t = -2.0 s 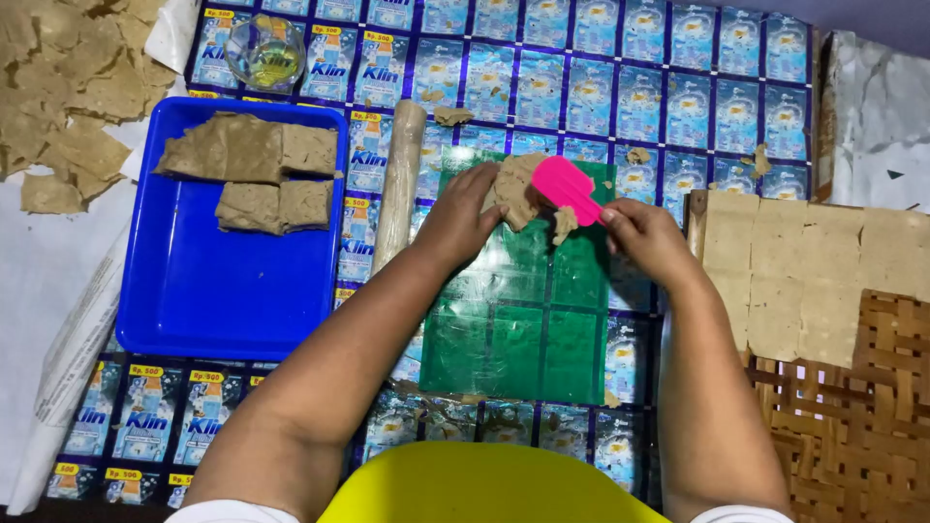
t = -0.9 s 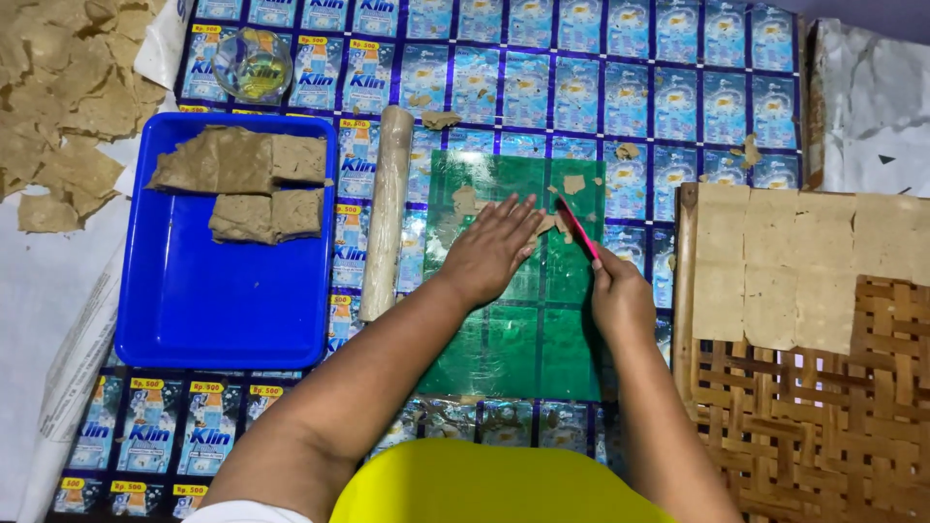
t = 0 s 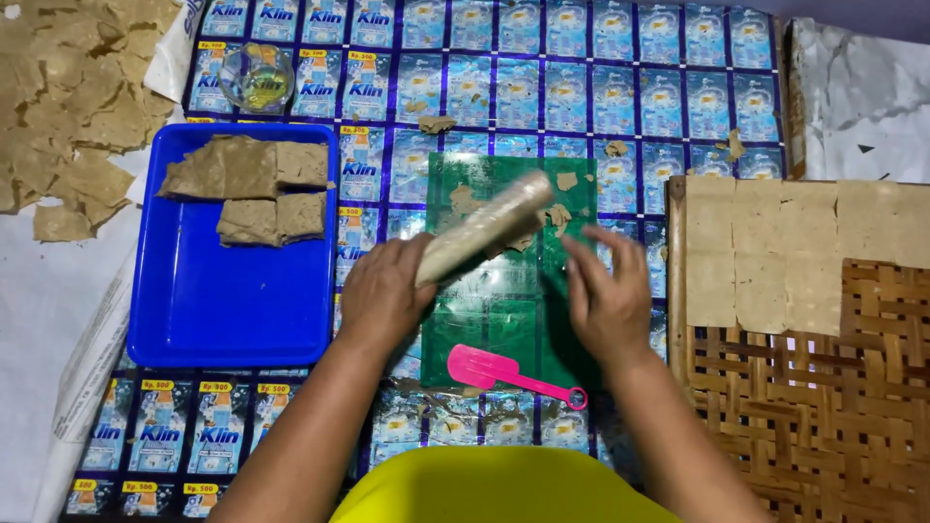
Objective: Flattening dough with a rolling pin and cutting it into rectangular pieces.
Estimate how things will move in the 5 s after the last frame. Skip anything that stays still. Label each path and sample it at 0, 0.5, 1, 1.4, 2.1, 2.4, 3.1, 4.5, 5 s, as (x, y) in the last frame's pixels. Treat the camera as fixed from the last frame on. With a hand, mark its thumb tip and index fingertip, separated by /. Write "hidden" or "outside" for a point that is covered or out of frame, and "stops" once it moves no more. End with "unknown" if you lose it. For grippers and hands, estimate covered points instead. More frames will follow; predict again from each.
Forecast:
wooden rolling pin: (472, 235) (510, 213) (511, 214) (508, 208) (513, 223) (529, 200) (579, 188) (509, 198) (503, 229)
sheet of tan dough: (517, 232) (517, 232) (503, 226) (506, 220) (510, 206) (506, 232) (513, 219) (511, 228) (504, 211)
left hand: (429, 282)/(428, 238) (494, 200)/(485, 167) (481, 195)/(472, 160) (478, 189)/(474, 159) (486, 216)/(481, 179) (500, 302)/(522, 273) (506, 262)/(519, 237) (463, 148)/(449, 110) (458, 221)/(453, 186)
right hand: (574, 260)/(564, 241) (556, 190)/(558, 161) (549, 190)/(570, 158) (557, 198)/(572, 158) (543, 226)/(556, 182) (565, 254)/(588, 221) (602, 257)/(628, 220) (553, 165)/(561, 140) (542, 236)/(567, 198)

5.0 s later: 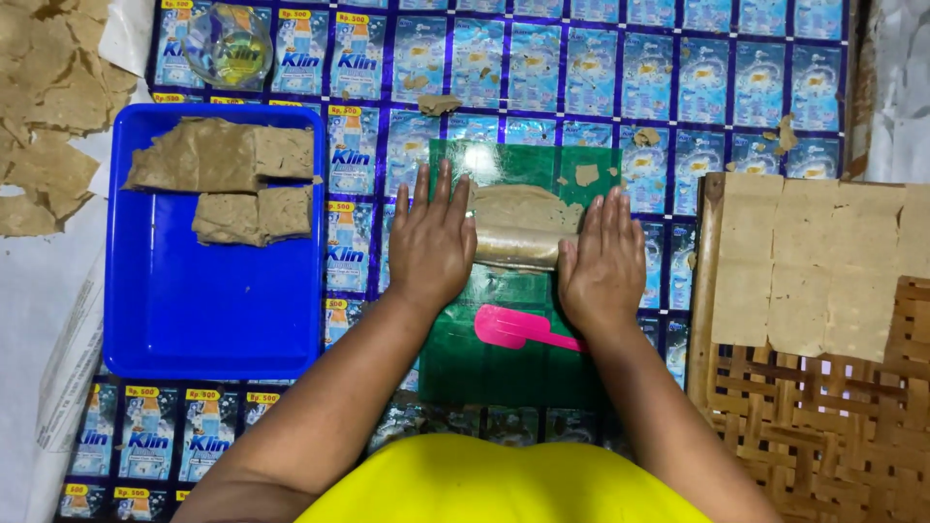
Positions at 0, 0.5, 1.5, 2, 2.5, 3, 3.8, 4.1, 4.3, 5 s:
wooden rolling pin: (516, 247) (523, 216) (525, 226) (539, 250) (535, 253) (527, 261) (530, 256) (533, 287) (535, 310) (526, 239)
pink plastic spatula: (535, 331) (535, 331) (535, 331) (548, 331) (498, 393) stops
sheet of tan dough: (520, 214) (523, 200) (526, 195) (535, 217) (535, 217) (526, 219) (531, 223) (537, 242) (540, 247) (524, 270)
left hand: (470, 220)/(465, 178) (479, 173)/(471, 135) (484, 198)/(479, 159) (488, 239)/(488, 207) (493, 268)/(501, 229) (498, 239)/(494, 209) (499, 229)/(487, 195) (499, 275)/(491, 236) (484, 319)/(485, 272) (483, 186)/(467, 140)
right hand: (564, 238)/(595, 196) (564, 187)/(592, 152) (566, 208)/(590, 170) (568, 327)/(604, 291) (583, 282)/(579, 231) (561, 244)/(585, 203) (568, 233)/(599, 197) (573, 277)/(607, 235) (571, 324)/(604, 276) (580, 201)/(597, 161)

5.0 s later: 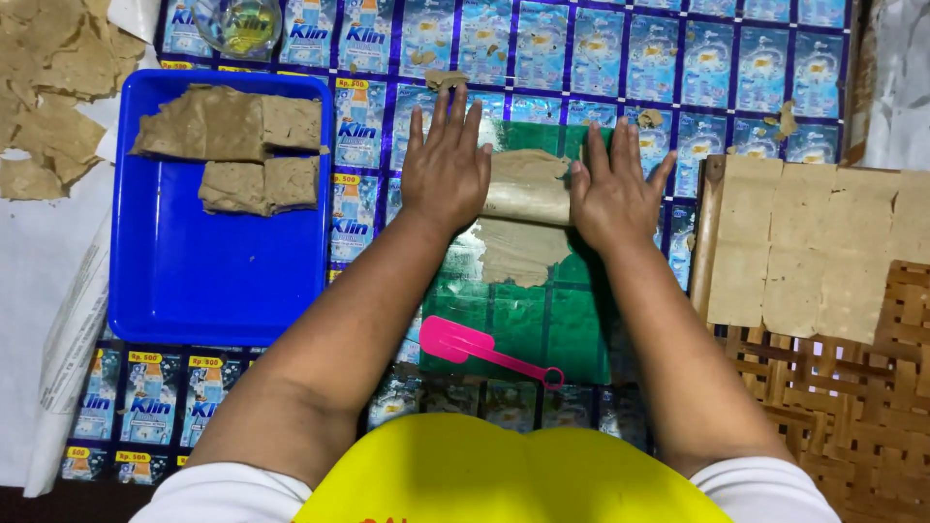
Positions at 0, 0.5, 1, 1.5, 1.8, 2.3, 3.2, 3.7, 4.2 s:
wooden rolling pin: (526, 202) (528, 192) (531, 251) (535, 247) (535, 295) (531, 236) (530, 211) (531, 250) (536, 284)
sheet of tan dough: (523, 230) (525, 223) (533, 200) (539, 220) (541, 228) (533, 213) (530, 244) (532, 221) (538, 245)
left hand: (486, 147)/(472, 101) (474, 151)/(473, 99) (480, 265)/(480, 219) (497, 241)/(485, 198) (487, 333)/(478, 278) (501, 217)/(484, 169) (487, 172)/(479, 125) (494, 232)/(487, 215) (487, 253)/(480, 208)
right hand: (579, 164)/(597, 126) (574, 153)/(593, 112) (568, 268)/(599, 222) (574, 250)/(612, 204) (567, 333)/(606, 284) (565, 224)/(608, 183) (571, 171)/(594, 134) (577, 235)/(598, 208) (586, 248)/(606, 209)

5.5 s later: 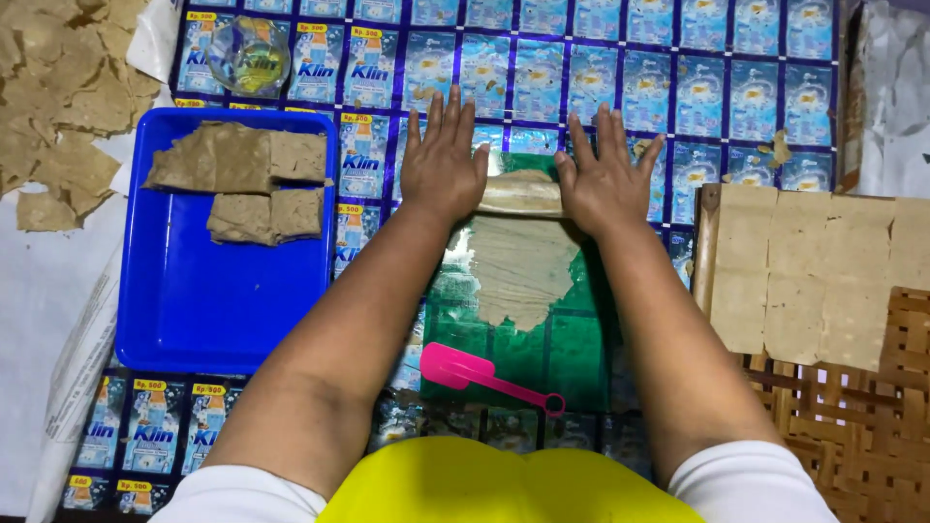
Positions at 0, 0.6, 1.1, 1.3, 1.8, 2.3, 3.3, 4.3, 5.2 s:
wooden rolling pin: (520, 196) (511, 236) (409, 207) (397, 212) (400, 211) (401, 209) (401, 205) (397, 210) (393, 214)
pink plastic spatula: (484, 376) (484, 376) (503, 379) (593, 304) (650, 229) (607, 222) (522, 220) (582, 320) (564, 349)
left hand: (483, 145)/(464, 101) (466, 268)/(454, 226) (410, 276)/(383, 249) (395, 292)/(400, 263) (396, 292)/(409, 266) stops
right hand: (561, 153)/(577, 118) (499, 317)/(501, 288) (506, 372)/(495, 362) (588, 302)/(584, 298) (649, 229)/(648, 224) (608, 219)/(611, 225) (526, 222)/(526, 217) (591, 314)/(588, 315) (565, 353)/(581, 360)

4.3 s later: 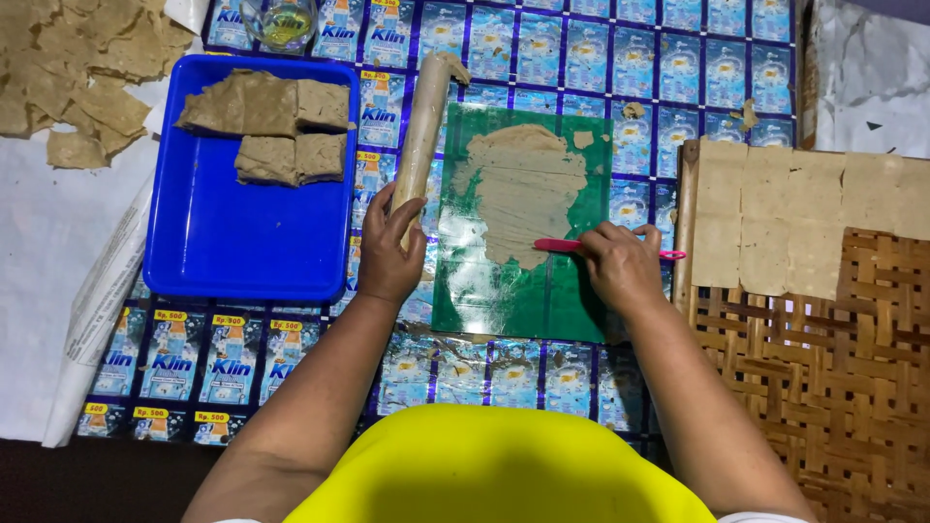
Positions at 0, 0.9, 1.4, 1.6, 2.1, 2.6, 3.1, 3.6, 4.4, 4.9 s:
pink plastic spatula: (584, 248) (570, 277) (554, 282) (555, 270) (558, 225) (553, 241) (507, 276) (510, 247) (564, 227) (591, 236)
right hand: (588, 254)/(586, 255) (565, 289)/(580, 297) (550, 289)/(562, 292) (550, 275)/(562, 278) (554, 230)/(565, 231) (547, 248)/(559, 251) (500, 287)/(515, 284) (506, 256)/(518, 256) (570, 255)/(570, 237) (598, 256)/(584, 227)

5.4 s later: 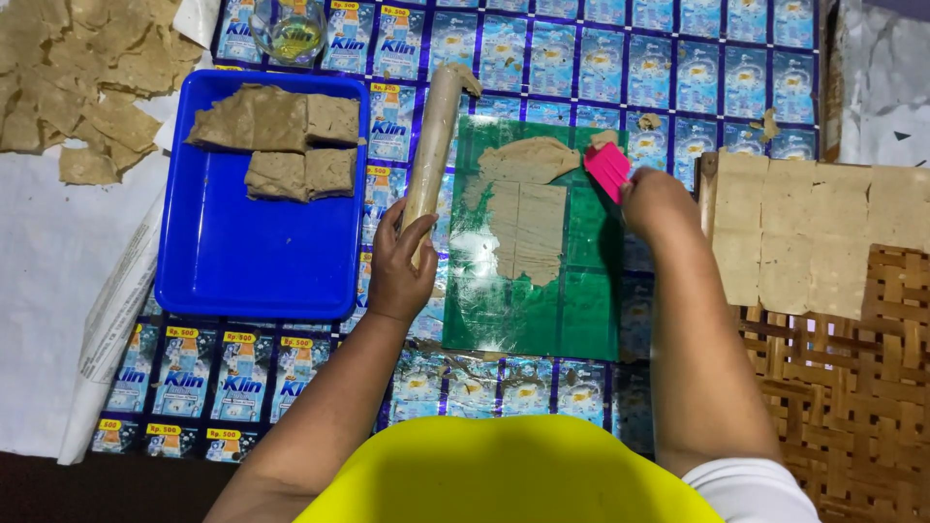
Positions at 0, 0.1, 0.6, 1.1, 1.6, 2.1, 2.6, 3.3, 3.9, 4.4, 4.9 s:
pink plastic spatula: (615, 179) (614, 200) (556, 302) (519, 283) (553, 295) (578, 260) (602, 254) (548, 285) stops
rectangular dough piece: (541, 222) (541, 222) (541, 222) (541, 222) (541, 222) (549, 222) (546, 212) (506, 194) (560, 256) (629, 319) (858, 352)
left hand: (425, 243)/(438, 217) (426, 242)/(439, 215) (424, 243)/(436, 218) (432, 251)/(441, 223) (471, 278)/(488, 270) (556, 280)/(545, 228) (547, 244)/(554, 229) (499, 180)/(499, 178) (548, 197)/(543, 238) (619, 250)/(623, 284) (705, 355)/(708, 325)
right hand: (628, 188)/(630, 189) (615, 221)/(619, 230) (555, 325)/(549, 329) (540, 317)/(535, 302) (572, 336)/(565, 304) (602, 292)/(586, 268) (636, 292)/(616, 266) (569, 323)/(576, 282) (633, 236)/(586, 247) (698, 313)/(675, 309) (928, 367)/(917, 358)

